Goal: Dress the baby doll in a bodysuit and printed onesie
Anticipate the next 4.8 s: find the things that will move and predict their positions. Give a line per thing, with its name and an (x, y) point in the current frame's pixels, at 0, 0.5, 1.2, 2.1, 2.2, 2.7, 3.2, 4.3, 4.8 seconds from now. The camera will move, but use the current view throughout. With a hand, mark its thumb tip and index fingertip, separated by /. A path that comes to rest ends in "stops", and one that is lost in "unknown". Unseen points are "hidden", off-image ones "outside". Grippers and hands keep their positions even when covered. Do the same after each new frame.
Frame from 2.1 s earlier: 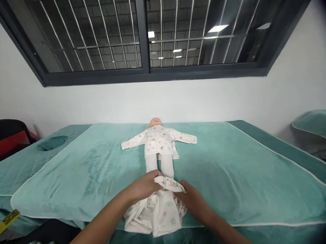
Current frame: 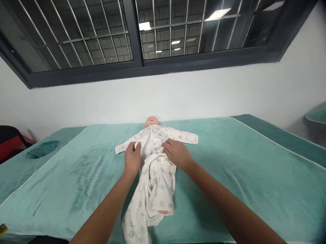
white printed baby pants: (154, 190) (154, 190) (148, 201) (145, 189) (145, 189) (146, 192) (147, 187) (149, 187) (149, 191)
left hand: (139, 144)/(140, 148) (137, 160)/(137, 160) (147, 179)/(148, 172) (142, 157)/(145, 160) (141, 158)/(145, 161) (134, 155)/(138, 164) (152, 174)/(153, 157) (144, 172)/(149, 163) (136, 170)/(137, 165)
right hand: (167, 148)/(162, 148) (184, 155)/(184, 152) (145, 172)/(148, 165) (146, 155)/(147, 158) (147, 155)/(148, 156) (142, 175)/(142, 173) (144, 165)/(140, 165) (144, 161)/(140, 160) (139, 181)/(139, 178)

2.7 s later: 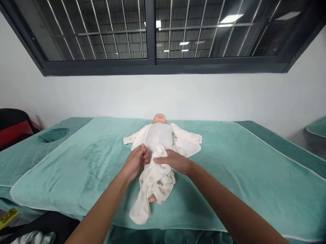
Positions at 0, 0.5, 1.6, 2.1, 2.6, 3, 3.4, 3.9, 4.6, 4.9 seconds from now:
white printed baby pants: (155, 180) (157, 175) (157, 176) (156, 180) (155, 199) (158, 194) (153, 185) (155, 188) (152, 183) (154, 186)
left hand: (148, 145)/(149, 153) (164, 163)/(163, 148) (157, 160)/(159, 155) (149, 158)/(148, 155) (142, 195)/(144, 187) (146, 185)/(145, 181) (143, 164)/(142, 167) (144, 178)/(144, 168) (142, 170)/(140, 164) (146, 182)/(143, 167)
right hand: (155, 163)/(153, 162) (158, 154)/(152, 155) (157, 151)/(152, 151) (150, 168)/(149, 167) (155, 180)/(158, 179) (153, 183)/(158, 179) (155, 184)/(149, 174) (154, 180)/(152, 175) (154, 180)/(152, 174) (153, 179)/(153, 173)

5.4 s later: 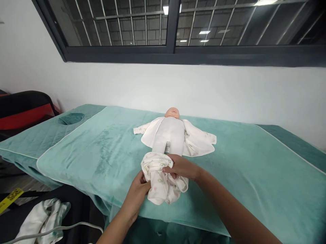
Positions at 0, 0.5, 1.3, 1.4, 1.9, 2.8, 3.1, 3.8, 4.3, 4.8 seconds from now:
white printed baby pants: (161, 178) (161, 176) (158, 173) (159, 173) (159, 169) (166, 170) (167, 170) (168, 171) (160, 164) (162, 170)
left hand: (158, 179)/(156, 168) (150, 163)/(149, 155) (152, 146)/(154, 142) (151, 147)/(154, 144) (155, 160)/(155, 149) (153, 155)/(155, 150) (152, 156)/(155, 147) (165, 154)/(165, 154) (150, 141)/(154, 135) (157, 152)/(161, 150)
right hand: (163, 172)/(163, 168) (163, 168)/(164, 166) (163, 167)/(162, 164) (164, 165)/(163, 163) (166, 158)/(164, 157) (188, 153)/(193, 153) (185, 153)/(182, 150) (185, 160)/(189, 159) (199, 156)/(203, 159) (170, 155)/(174, 155)

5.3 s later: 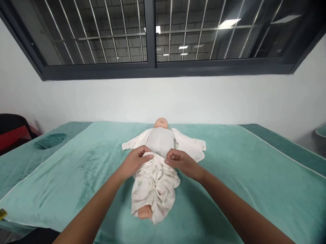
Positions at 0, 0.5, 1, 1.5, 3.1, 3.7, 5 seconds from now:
white printed baby pants: (154, 184) (157, 184) (159, 178) (159, 163) (161, 159) (161, 160) (158, 161)
baby doll: (160, 143) (160, 143) (160, 143) (160, 143) (160, 137) (160, 137) (158, 134)
left hand: (153, 155)/(150, 159) (148, 154)/(145, 157) (150, 139)/(149, 142) (150, 139)/(147, 144) (149, 140)/(154, 143) (148, 140)/(153, 143) (145, 138)/(147, 141)
right hand: (165, 161)/(169, 163) (177, 164)/(182, 164) (173, 145)/(171, 143) (173, 143)/(175, 146) (173, 139)/(169, 143) (170, 142)/(167, 140) (171, 143)/(170, 146)

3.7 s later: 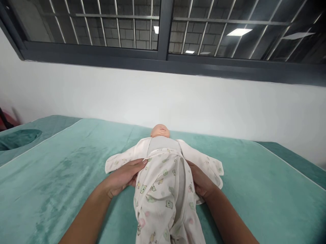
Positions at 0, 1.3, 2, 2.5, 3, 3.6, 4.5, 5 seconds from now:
white printed baby pants: (164, 195) (159, 194) (162, 193) (160, 184) (161, 186) (162, 186) (163, 184) (159, 184)
left hand: (148, 160)/(153, 163) (143, 155)/(145, 158) (151, 154)/(153, 152) (154, 140)/(153, 142) (148, 148)/(148, 152) (143, 173)/(151, 168) (150, 170)/(154, 161) (146, 163)/(150, 156)
right hand: (179, 164)/(173, 159) (179, 164)/(177, 168) (182, 157)/(177, 156) (170, 140)/(170, 145) (172, 143)/(174, 148) (179, 167)/(179, 167) (180, 161)/(178, 159) (178, 162)/(181, 169)

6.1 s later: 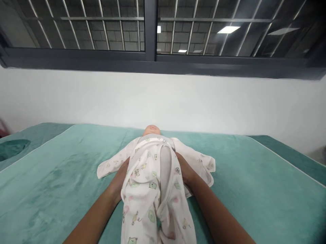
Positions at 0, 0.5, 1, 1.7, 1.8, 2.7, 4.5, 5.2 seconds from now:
white printed baby pants: (154, 188) (158, 190) (157, 187) (154, 180) (154, 180) (155, 186) stops
left hand: (142, 162)/(143, 161) (138, 153)/(139, 151) unknown
right hand: (165, 160)/(161, 157) (172, 154)/(170, 153) (167, 148)/(168, 149) (157, 136)/(159, 138) (157, 136)/(159, 138) (170, 157)/(168, 157) unknown

